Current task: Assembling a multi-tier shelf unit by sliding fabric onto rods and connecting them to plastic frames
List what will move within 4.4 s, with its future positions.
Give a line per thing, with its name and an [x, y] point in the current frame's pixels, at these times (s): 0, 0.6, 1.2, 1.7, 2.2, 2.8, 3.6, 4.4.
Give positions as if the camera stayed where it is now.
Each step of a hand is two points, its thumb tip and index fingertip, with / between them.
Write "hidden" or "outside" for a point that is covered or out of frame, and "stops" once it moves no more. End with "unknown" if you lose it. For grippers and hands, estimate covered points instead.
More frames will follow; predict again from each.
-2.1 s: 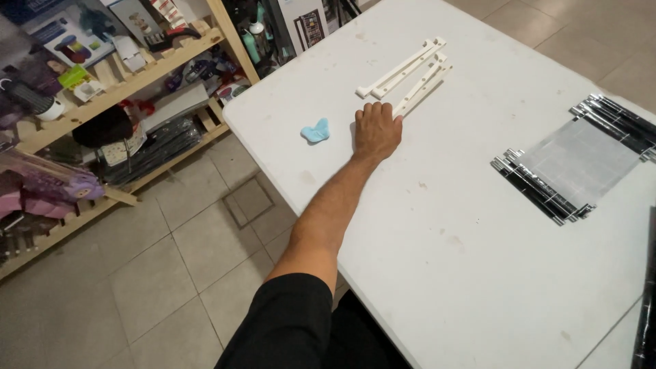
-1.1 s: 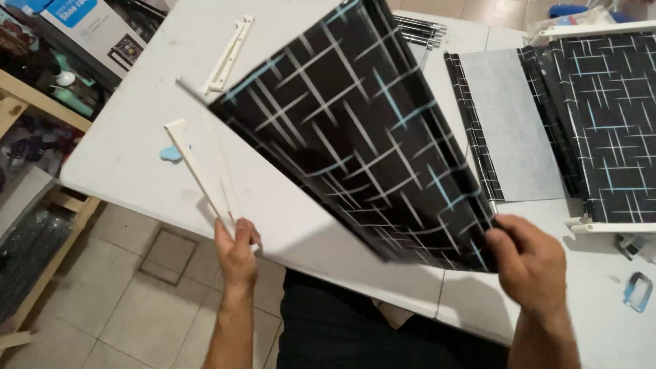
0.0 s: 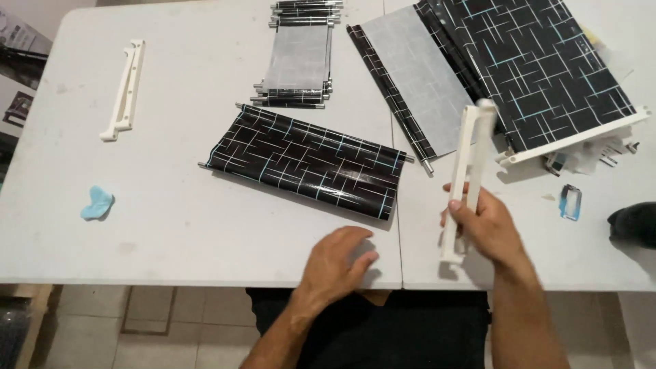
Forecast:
black patterned fabric panel with rods: [308, 162] [317, 153] [316, 196] [301, 198] [283, 196] [286, 188] stops
white plastic side frame: [477, 169] [475, 154] [476, 162] [402, 132] [386, 154] [389, 161] [380, 159] [376, 157]
white plastic side frame: [458, 184] [461, 168] [461, 172] [455, 167] stops
left hand: [376, 254]/[373, 234] [339, 205]/[336, 194] [339, 240]/[333, 215] [378, 164]/[380, 151] [354, 159]/[351, 151] [358, 158]/[355, 143] stops
right hand: [453, 201]/[447, 192] [465, 179]/[469, 176] [481, 179]/[482, 168] [405, 127]/[396, 118] [380, 149]/[378, 137] [382, 154]/[384, 139] [368, 157]/[374, 133] [364, 157]/[367, 135]

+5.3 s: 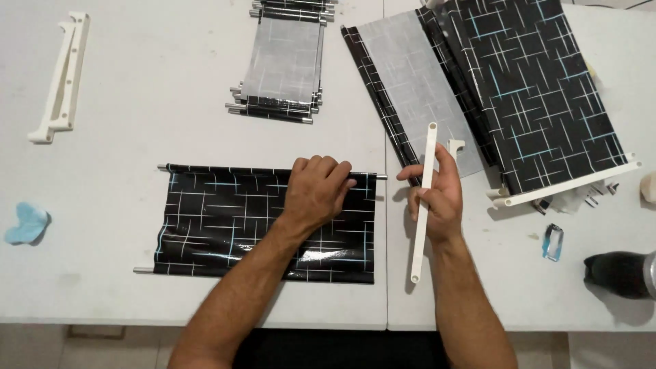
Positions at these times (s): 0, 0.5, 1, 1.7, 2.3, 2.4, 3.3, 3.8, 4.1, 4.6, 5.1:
black patterned fabric panel with rods: [266, 223] [267, 223] [267, 224] [268, 223] [268, 222] [268, 222] [267, 227] [266, 226] [267, 221] [275, 211] [276, 209]
white plastic side frame: [423, 203] [413, 221] [413, 219] [413, 216] [407, 236] [406, 237] [395, 240] [390, 237] [389, 229] [389, 215] [390, 217]
left hand: [354, 178]/[346, 173] [348, 172]/[347, 171] [349, 171]/[346, 170] [350, 173]/[347, 170] [352, 173]/[349, 172] [353, 173]/[349, 173] [348, 174]/[353, 182] [350, 172]/[354, 181] [358, 178]/[358, 181] [201, 272]/[153, 265] [188, 270]/[136, 257]
right hand: [421, 192]/[431, 148] [403, 210]/[389, 153] [407, 196]/[398, 156] [425, 168]/[407, 157] [401, 183]/[392, 154] [398, 183]/[389, 154] [390, 187]/[389, 159] [385, 185]/[388, 157] [383, 181]/[396, 149] [371, 209]/[400, 167] [394, 285]/[410, 240]

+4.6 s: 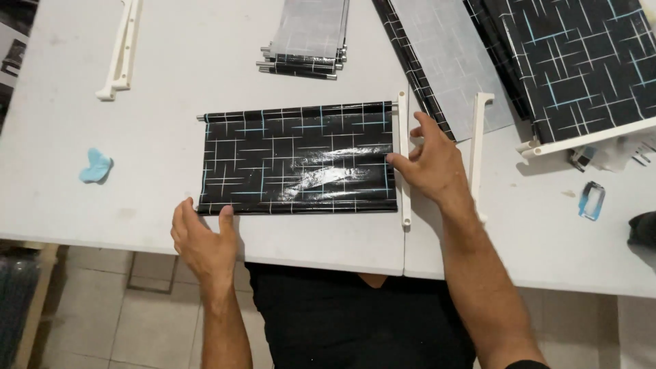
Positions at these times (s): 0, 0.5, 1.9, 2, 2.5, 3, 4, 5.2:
left hand: [230, 209]/[191, 199] [220, 208]/[177, 191] [395, 211]/[373, 218] [385, 216]/[370, 226] [398, 229]/[385, 217] [401, 259]/[406, 211] [394, 207]/[396, 206] [398, 204]/[394, 204]
right hand: [387, 154]/[418, 114] [408, 228]/[426, 186] [402, 243]/[444, 214] [379, 256]/[381, 223] [392, 251]/[427, 212] [385, 247]/[404, 207] [403, 216]/[418, 190] [403, 216]/[415, 192]

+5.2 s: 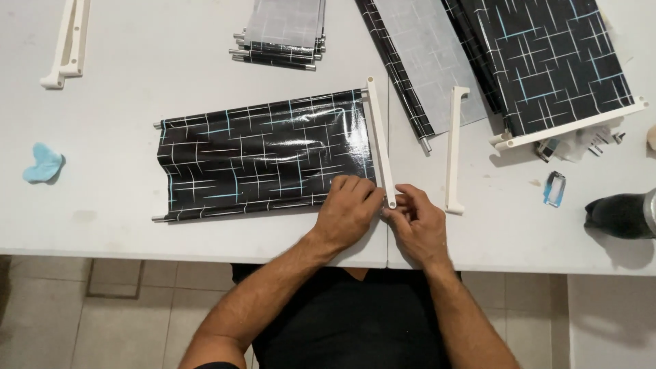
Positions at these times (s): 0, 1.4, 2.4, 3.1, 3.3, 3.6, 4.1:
black patterned fabric panel with rods: [266, 157] [271, 159] [263, 122] [352, 43] [355, 57] [309, 157] [296, 163]
white plastic side frame: [381, 142] [385, 150] [399, 167] [336, 160] [292, 189] [194, 203] [181, 165]
left hand: [382, 198]/[378, 198] [379, 202]/[377, 211] [279, 197]/[281, 180] [280, 147]/[288, 142] [237, 118]/[242, 103] [236, 110]/[241, 107] [347, 113]/[347, 114]
right hand: [386, 210]/[398, 186] [391, 221]/[392, 187] [367, 235]/[372, 206] [386, 127]/[405, 98] [355, 179]/[361, 158] [417, 205]/[424, 194] [444, 155]/[472, 130]

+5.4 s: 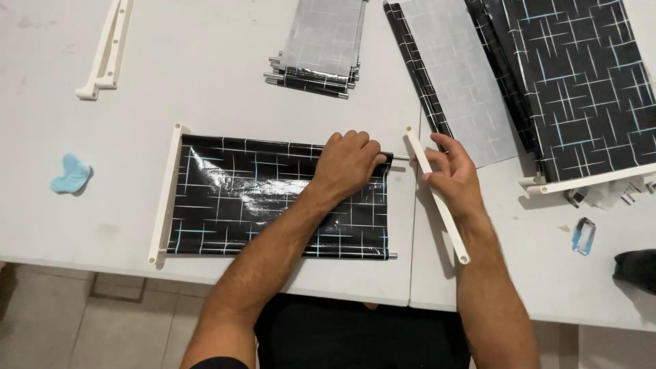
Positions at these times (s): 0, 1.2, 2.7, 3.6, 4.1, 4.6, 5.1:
black patterned fabric panel with rods: [280, 199] [283, 195] [281, 194] [284, 199] [298, 196] [301, 196] [294, 198]
white plastic side frame: [166, 194] [171, 189] [168, 188] [177, 223] [194, 220] [196, 225] [184, 220]
white plastic side frame: [438, 196] [424, 215] [411, 215] [412, 194] [416, 190] [421, 184] [416, 190]
left hand: [384, 154]/[371, 153] [386, 149]/[379, 157] [388, 149]/[377, 155] [397, 244]/[394, 242] [411, 260]/[407, 260] [421, 259]/[415, 255] [424, 259]/[409, 254]
right hand: [421, 181]/[433, 135] [422, 167]/[418, 136] [414, 166]/[413, 144] [420, 255]/[431, 221] [407, 272]/[422, 243] [423, 265]/[438, 242] [416, 267]/[429, 243]

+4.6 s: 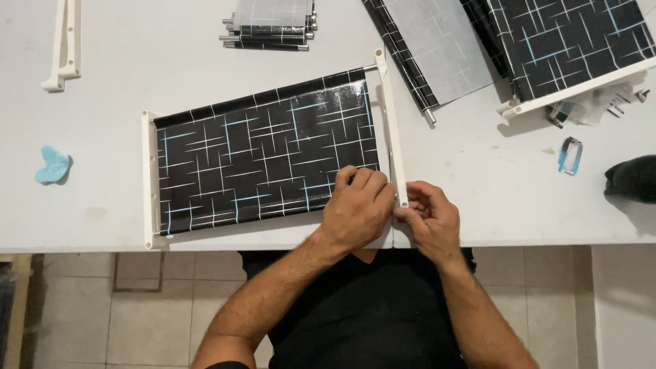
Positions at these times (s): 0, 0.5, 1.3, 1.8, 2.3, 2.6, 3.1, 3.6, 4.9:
black patterned fabric panel with rods: [269, 154] [264, 159] [264, 143] [270, 143] [246, 162] [240, 160] [229, 149] [239, 156] [254, 146]
white plastic side frame: [149, 180] [140, 180] [143, 154] [151, 158] [126, 151] [120, 154] [105, 148] [112, 168] [130, 161]
white plastic side frame: [393, 129] [389, 137] [395, 132] [399, 127] [368, 173] [368, 175] [366, 152] [371, 145] [384, 132]
left hand: [392, 198]/[387, 196] [397, 199]/[383, 197] [376, 186]/[372, 192] [377, 195]/[379, 179] [168, 183]/[139, 179] [200, 193]/[194, 189] [339, 206]/[337, 205] [350, 197]/[349, 196] [361, 198]/[363, 194]
right hand: [399, 207]/[412, 182] [392, 209]/[403, 184] [391, 203]/[402, 182] [396, 204]/[406, 174] [390, 192]/[403, 162] [368, 251]/[391, 182] [372, 226]/[377, 194] [377, 217]/[387, 183] [387, 210]/[396, 179]

